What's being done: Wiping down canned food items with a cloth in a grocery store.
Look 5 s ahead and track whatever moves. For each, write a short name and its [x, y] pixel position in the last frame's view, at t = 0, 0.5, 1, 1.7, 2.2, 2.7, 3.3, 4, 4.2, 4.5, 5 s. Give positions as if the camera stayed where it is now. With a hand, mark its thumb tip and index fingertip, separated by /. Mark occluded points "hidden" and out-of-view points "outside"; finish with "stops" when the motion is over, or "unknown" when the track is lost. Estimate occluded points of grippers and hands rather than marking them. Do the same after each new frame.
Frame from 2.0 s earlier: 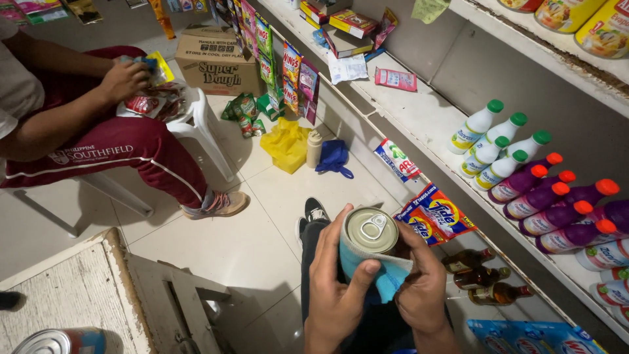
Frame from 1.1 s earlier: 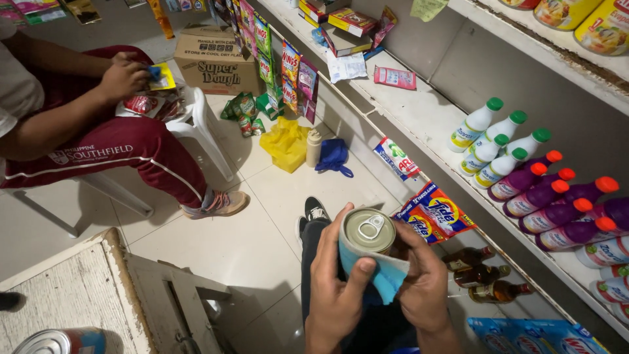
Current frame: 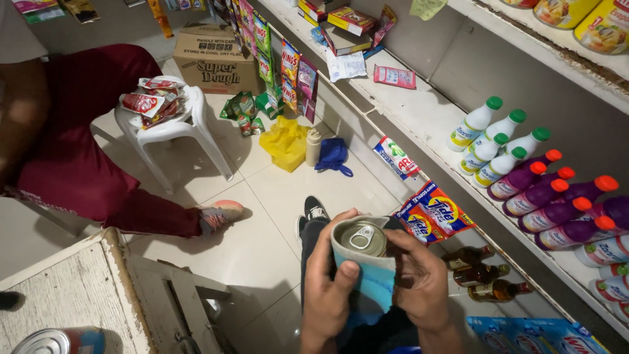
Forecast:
yellow-labeled pull-tab can: [362, 246] [362, 249] [354, 238] [377, 232] [385, 234] [383, 234] [380, 236] [385, 235] [384, 236] [385, 240] [390, 254]
blue and grey cloth: [370, 280] [363, 283] [357, 265] [361, 256] [363, 256] [361, 257] [361, 258] [366, 261] [364, 262] stops
left hand: [356, 261]/[354, 215] [352, 261]/[356, 216] [347, 250]/[343, 210] [349, 251]/[353, 206] [351, 257]/[363, 209] [347, 257]/[361, 209] [347, 258]/[359, 208] [352, 269]/[362, 208] [351, 275]/[367, 214] [346, 270]/[373, 219] [347, 267]/[373, 219]
right hand: [377, 290]/[381, 232] [384, 295]/[382, 236] [369, 283]/[376, 229] [371, 269]/[394, 218] [369, 269]/[392, 220] [371, 275]/[393, 219] [371, 277]/[394, 218] [379, 274]/[396, 218] [379, 274]/[391, 222] [378, 270]/[392, 219] [385, 287]/[395, 225]

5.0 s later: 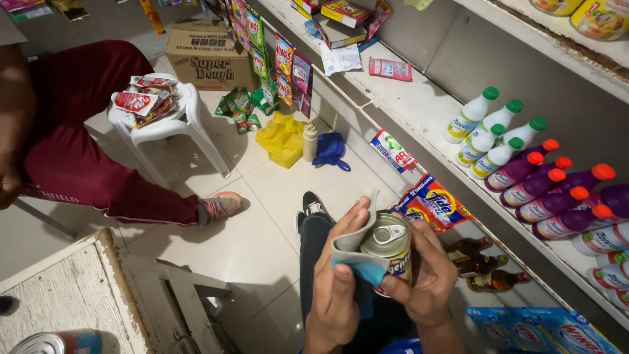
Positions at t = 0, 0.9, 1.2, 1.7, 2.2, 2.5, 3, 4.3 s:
yellow-labeled pull-tab can: [387, 248] [399, 249] [392, 245] [388, 236] [386, 247] [368, 242] [377, 257] outside
blue and grey cloth: [358, 259] [370, 264] [366, 261] [364, 261] [367, 264] [360, 258] [370, 278] outside
left hand: [343, 262]/[369, 213] [369, 270]/[377, 209] [363, 276]/[368, 209] [357, 267]/[365, 206] [386, 267]/[369, 205] [385, 262]/[352, 201] [399, 290]/[392, 226] outside/[193, 343]
right hand: [383, 281]/[393, 218] [408, 278]/[406, 217] [397, 280]/[396, 222] [385, 266]/[399, 212] [394, 284]/[402, 226] [364, 272]/[381, 220] [392, 288]/[395, 234] outside/[260, 318]

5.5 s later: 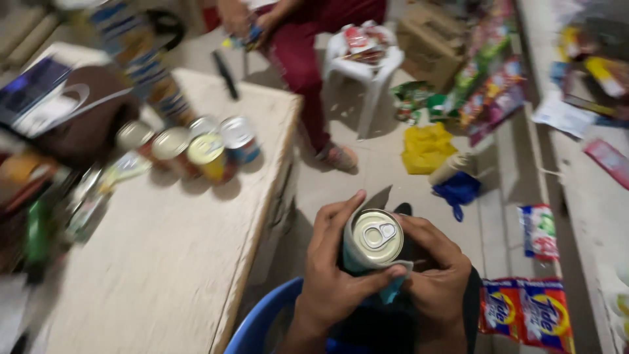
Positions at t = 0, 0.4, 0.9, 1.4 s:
yellow-labeled pull-tab can: [376, 242] [485, 234] [494, 251] [503, 279]
blue and grey cloth: [364, 264] [470, 245] [488, 252] [490, 260]
left hand: [405, 270]/[364, 194] [498, 259]/[486, 192] [487, 264]/[498, 224] [488, 273]/[510, 235]
right hand: [380, 270]/[396, 221] [464, 265]/[488, 238] [477, 277]/[509, 258] [494, 308]/[520, 276]

